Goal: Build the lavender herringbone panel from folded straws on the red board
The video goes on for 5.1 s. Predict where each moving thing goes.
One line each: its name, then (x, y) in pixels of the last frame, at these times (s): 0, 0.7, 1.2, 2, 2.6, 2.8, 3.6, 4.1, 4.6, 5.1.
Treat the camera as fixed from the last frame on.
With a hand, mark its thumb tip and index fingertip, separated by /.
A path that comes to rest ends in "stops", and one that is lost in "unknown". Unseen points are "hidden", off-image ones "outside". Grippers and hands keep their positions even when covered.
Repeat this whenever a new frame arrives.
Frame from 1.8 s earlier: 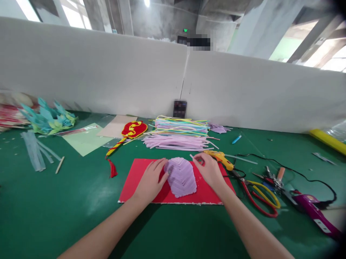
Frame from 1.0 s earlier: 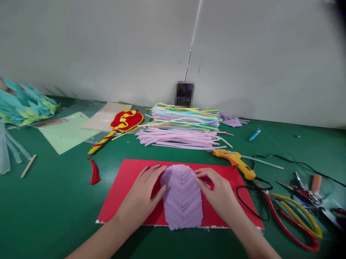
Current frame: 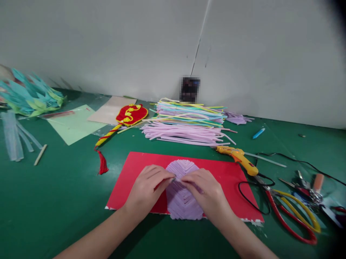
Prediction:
short lavender straw piece: (178, 179) (160, 144) stops
long lavender straw: hidden hidden (199, 133) (224, 176) (219, 181) (216, 175) (210, 167) (208, 161) (208, 161) (208, 158)
left hand: (170, 178)/(174, 177) (165, 173)/(171, 167) (165, 171)/(170, 167) (185, 166)/(185, 165) (189, 175)/(189, 175) (187, 183)/(186, 189) (177, 173)/(170, 165) (181, 166)/(177, 164) (188, 170)/(187, 165) (185, 164)/(185, 164)
right hand: (186, 183)/(181, 181) (190, 143)/(188, 144) (195, 132)/(190, 132) (204, 171)/(201, 170) (197, 177)/(194, 176) (197, 185)/(192, 188) (197, 174)/(192, 174) (200, 175)/(190, 176) (201, 177)/(191, 176) (205, 164)/(208, 160)

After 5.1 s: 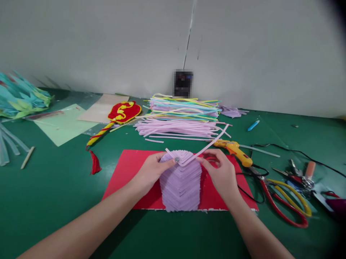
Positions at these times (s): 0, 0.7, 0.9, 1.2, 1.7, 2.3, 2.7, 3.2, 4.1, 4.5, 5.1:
long lavender straw: (202, 152) (207, 151) (207, 151) (207, 152) (208, 152) (207, 154) (212, 154) (217, 152) (206, 152) (210, 151) (206, 152)
left hand: (178, 159)/(179, 159) (179, 159)/(181, 160) (178, 159)/(181, 160) (179, 159)/(181, 160) (174, 161)/(175, 149) (179, 167)/(183, 170) (177, 163)/(179, 165) (178, 165)/(183, 166) (186, 175)/(191, 176) (172, 168)/(166, 160) (179, 168)/(180, 151)
right hand: (199, 158)/(202, 154) (196, 159)/(198, 158) (196, 158)/(198, 158) (196, 158)/(196, 156) (204, 155)/(201, 153) (200, 159)/(198, 160) (205, 156)/(204, 157) (205, 156)/(204, 158) (201, 160)/(198, 161) (208, 153)/(207, 154) (199, 158)/(197, 158)

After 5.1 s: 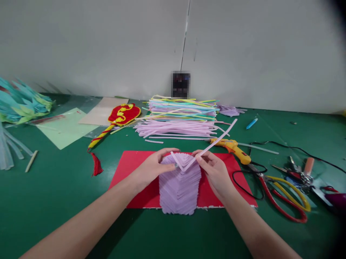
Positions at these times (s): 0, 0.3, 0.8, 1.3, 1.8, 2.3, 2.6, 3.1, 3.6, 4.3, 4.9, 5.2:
long lavender straw: (204, 151) (207, 149) (207, 150) (207, 151) (208, 151) (207, 151) (209, 153) (213, 151) (203, 153) (211, 150) stops
left hand: (179, 167)/(179, 151) (180, 164)/(180, 159) (176, 157)/(181, 155) (175, 154)/(179, 152) (176, 159)/(180, 151) (181, 173)/(186, 174) (176, 163)/(176, 164) (178, 165)/(181, 165) (186, 185)/(195, 189) (173, 167)/(168, 160) (171, 152)/(174, 156) (180, 163)/(176, 155)
right hand: (197, 157)/(195, 157) (197, 157)/(197, 157) (199, 157)/(199, 157) (198, 156)/(198, 157) (201, 156)/(199, 155) (198, 158)/(198, 158) (199, 158)/(197, 158) (204, 155)/(204, 156) (197, 160)/(197, 160) (206, 152)/(206, 154) (199, 156)/(200, 157) (198, 157)/(200, 158)

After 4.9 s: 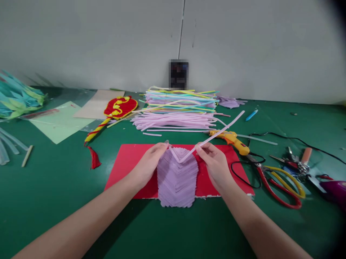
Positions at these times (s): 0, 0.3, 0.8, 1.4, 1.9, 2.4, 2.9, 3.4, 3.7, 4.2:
long lavender straw: (205, 142) (208, 141) (207, 142) (208, 144) (208, 144) (210, 140) (222, 142) (218, 140) (212, 135) (212, 139)
left hand: (169, 144)/(172, 148) (178, 155)/(174, 147) (176, 152)/(174, 149) (176, 152)/(174, 151) (184, 161)/(181, 155) (180, 161)/(178, 148) (183, 157)/(182, 161) (187, 166)/(187, 167) (186, 163)/(186, 166) (187, 165)/(185, 170)
right hand: (197, 147)/(198, 148) (196, 148)/(198, 150) (198, 146)/(198, 149) (192, 151)/(189, 148) (190, 153)/(189, 150) (190, 152)/(191, 145) (199, 150)/(199, 154) (197, 151)/(200, 154) (189, 162)/(189, 159) (186, 160)/(189, 161)

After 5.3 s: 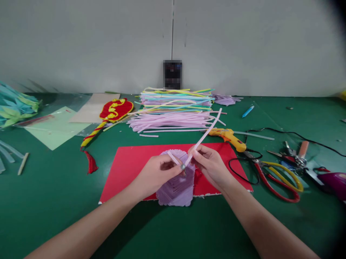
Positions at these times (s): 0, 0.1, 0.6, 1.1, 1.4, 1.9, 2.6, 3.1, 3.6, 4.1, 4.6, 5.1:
long lavender straw: (200, 142) (200, 140) (198, 140) (207, 138) (212, 136) (208, 137) (203, 138) (202, 139) (203, 140) (199, 146) (204, 140) (206, 142)
left hand: (184, 167)/(185, 169) (185, 167)/(184, 169) (185, 167)/(184, 170) (181, 163)/(179, 169) (178, 163)/(177, 170) (177, 162)/(175, 169) (176, 162)/(174, 169) (176, 162)/(173, 168) (175, 161)/(175, 162) (158, 148)/(164, 151) (160, 151)/(163, 153) (171, 165)/(165, 156)
right hand: (193, 152)/(192, 156) (192, 152)/(191, 155) (189, 154)/(190, 157) (190, 151)/(190, 152) (187, 152)/(188, 153) (191, 146)/(189, 153) (191, 144)/(193, 147) (190, 144)/(192, 148) (197, 142)/(196, 147) (203, 141)/(201, 148) (198, 145)/(198, 147) (205, 141)/(203, 145)

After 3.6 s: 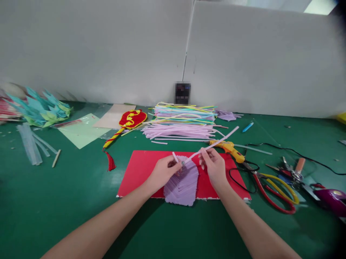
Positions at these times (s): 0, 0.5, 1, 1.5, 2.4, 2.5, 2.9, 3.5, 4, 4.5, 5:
left hand: (183, 164)/(182, 166) (170, 152)/(173, 156) (170, 155)/(172, 158) (179, 169)/(174, 160) (177, 162)/(179, 153) (176, 162)/(178, 153) (177, 163)/(180, 156) (177, 162)/(180, 155) (174, 156)/(178, 151) (177, 159)/(179, 148) (178, 160)/(178, 149)
right hand: (202, 150)/(201, 154) (207, 149)/(205, 155) (203, 152)/(203, 154) (208, 149)/(207, 152) (205, 149)/(203, 153) (205, 150)/(203, 154) (205, 149)/(204, 153) (205, 148)/(204, 153) (203, 148)/(204, 152) (194, 153)/(195, 152) (193, 153)/(195, 153)

